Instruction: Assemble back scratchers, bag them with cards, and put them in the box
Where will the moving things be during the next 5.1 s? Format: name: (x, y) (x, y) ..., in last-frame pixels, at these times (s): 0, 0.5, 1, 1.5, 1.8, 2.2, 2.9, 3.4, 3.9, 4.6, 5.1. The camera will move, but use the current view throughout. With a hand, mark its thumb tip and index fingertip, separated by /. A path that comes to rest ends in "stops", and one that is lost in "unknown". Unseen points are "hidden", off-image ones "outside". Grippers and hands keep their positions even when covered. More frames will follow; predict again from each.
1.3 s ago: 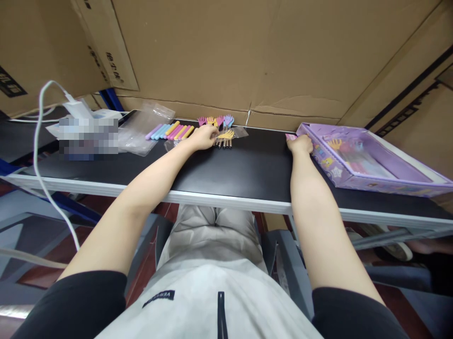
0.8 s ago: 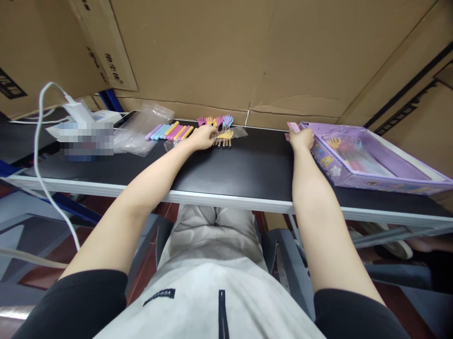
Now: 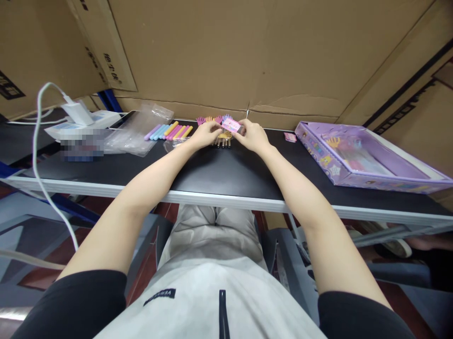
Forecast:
yellow back scratcher in clear bag: (212, 138) (212, 138) (212, 138) (212, 138) (212, 138) (212, 138) (214, 139) (214, 138) (214, 138) (214, 138) (202, 140)
pink label card: (229, 123) (224, 124) (223, 126) (223, 127) (223, 126) (224, 127) (242, 127) (242, 130) (245, 129) (249, 127) (250, 126)
pink label card: (234, 126) (231, 129) (265, 133) (289, 136) stops
left hand: (219, 132)/(222, 131) (218, 127)/(214, 128) (216, 127)/(213, 128) (217, 127)/(214, 129) (216, 128)/(214, 129) (217, 128)/(216, 130) (220, 140)/(221, 129) (217, 144)/(220, 132) (215, 143)/(220, 133) (212, 144)/(220, 133) (236, 143)/(238, 125)

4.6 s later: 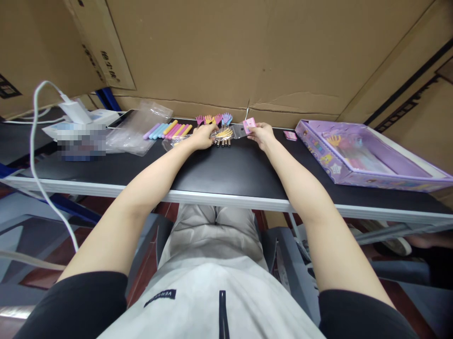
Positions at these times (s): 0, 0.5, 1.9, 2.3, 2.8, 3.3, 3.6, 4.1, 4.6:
yellow back scratcher in clear bag: (214, 137) (202, 139) (201, 140) (201, 140) (200, 140) (202, 140) (201, 140) (205, 140) (228, 136)
pink label card: (249, 125) (250, 124) (246, 127) (245, 128) (245, 129) (243, 131) (241, 131) (244, 131) (257, 129)
left hand: (212, 142)/(219, 132) (236, 142)/(238, 123) (239, 140)/(238, 123) (239, 140)/(239, 124) (241, 140)/(241, 125) (243, 140)/(243, 126) (242, 140)/(242, 126) (240, 141)/(239, 123) (237, 143)/(236, 124)
right hand: (247, 130)/(252, 125) (250, 128)/(255, 123) (247, 132)/(250, 123) (248, 129)/(251, 125) (246, 126)/(247, 126) (244, 129)/(247, 127) (244, 130)/(245, 130) (247, 129)/(250, 127) (265, 127)/(266, 125)

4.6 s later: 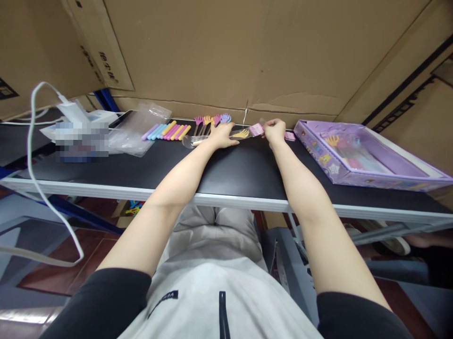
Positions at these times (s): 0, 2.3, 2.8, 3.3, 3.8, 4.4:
yellow back scratcher in clear bag: (226, 137) (212, 115) (210, 116) (213, 116) (217, 119) (249, 103)
pink label card: (256, 130) (192, 90) (191, 90) (194, 90) (193, 100) (224, 96)
left hand: (235, 143)/(235, 125) (212, 112)/(206, 108) (212, 110)/(207, 107) (222, 112)/(215, 110) (228, 117)/(222, 114) (236, 126)/(238, 127)
right hand: (264, 127)/(265, 125) (222, 136)/(230, 137) (227, 141)/(228, 135) (223, 135)/(227, 127) (229, 137)/(224, 128) (263, 113)/(260, 107)

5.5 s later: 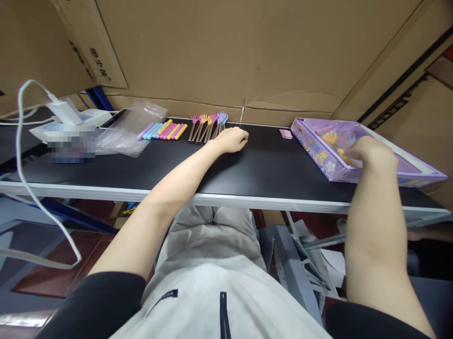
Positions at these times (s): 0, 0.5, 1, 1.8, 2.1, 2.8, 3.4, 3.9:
yellow handle grip: (180, 131) (180, 131) (180, 131) (185, 129) (186, 123) (201, 130) (215, 124) (219, 131)
yellow claw on telescopic rod: (202, 123) (202, 123) (202, 123) (202, 123) (202, 123) (202, 123) (230, 105) (250, 121)
left hand: (243, 141)/(245, 142) (209, 113)/(213, 116) (186, 109)/(189, 108) (186, 131)/(181, 127) (185, 127)/(182, 123) (203, 135)/(199, 131) (213, 129)/(210, 127) (222, 136)/(215, 134)

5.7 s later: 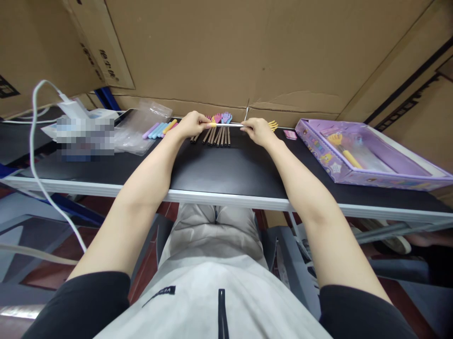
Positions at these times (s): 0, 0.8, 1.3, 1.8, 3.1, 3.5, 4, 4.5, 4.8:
yellow handle grip: (207, 125) (224, 131) (230, 136) (236, 141) (237, 141) (237, 141) (240, 146) (229, 132) (223, 134)
yellow claw on telescopic rod: (260, 125) (255, 127) (242, 121) (243, 127) (242, 126) (242, 126) (247, 128) (261, 127) (256, 129)
left hand: (214, 127)/(211, 128) (228, 130)/(223, 137) (227, 129)/(228, 128) (198, 125)/(201, 123) (200, 132)/(199, 128) (201, 133)/(200, 128) (203, 130)/(202, 124) (222, 122)/(226, 120) (229, 134)/(228, 136)
right hand: (240, 128)/(236, 129) (235, 129)/(230, 132) (237, 131)/(232, 133) (242, 136)/(236, 136) (249, 138)/(247, 139) (248, 139)/(237, 129) (247, 139)/(238, 140) (242, 132)/(237, 132) (233, 134)/(231, 133)

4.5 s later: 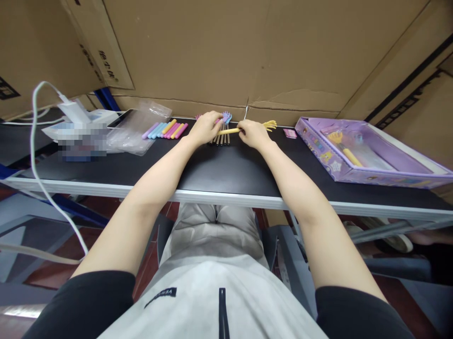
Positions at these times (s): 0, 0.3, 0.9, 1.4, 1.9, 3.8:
yellow handle grip: (229, 131) (223, 133) (212, 125) (217, 122) (219, 124) (187, 123)
yellow claw on telescopic rod: (260, 126) (256, 128) (244, 119) (250, 107) (252, 107) (278, 105)
left hand: (222, 122)/(225, 120) (229, 134)/(227, 135) (217, 126)/(218, 127) (223, 121)/(223, 124) (225, 123)/(224, 125) (201, 122)/(198, 126)
right hand: (242, 131)/(236, 131) (233, 133)/(230, 132) (242, 121)/(241, 114) (239, 99)/(247, 111) (238, 98)/(246, 111) (286, 84)/(284, 107)

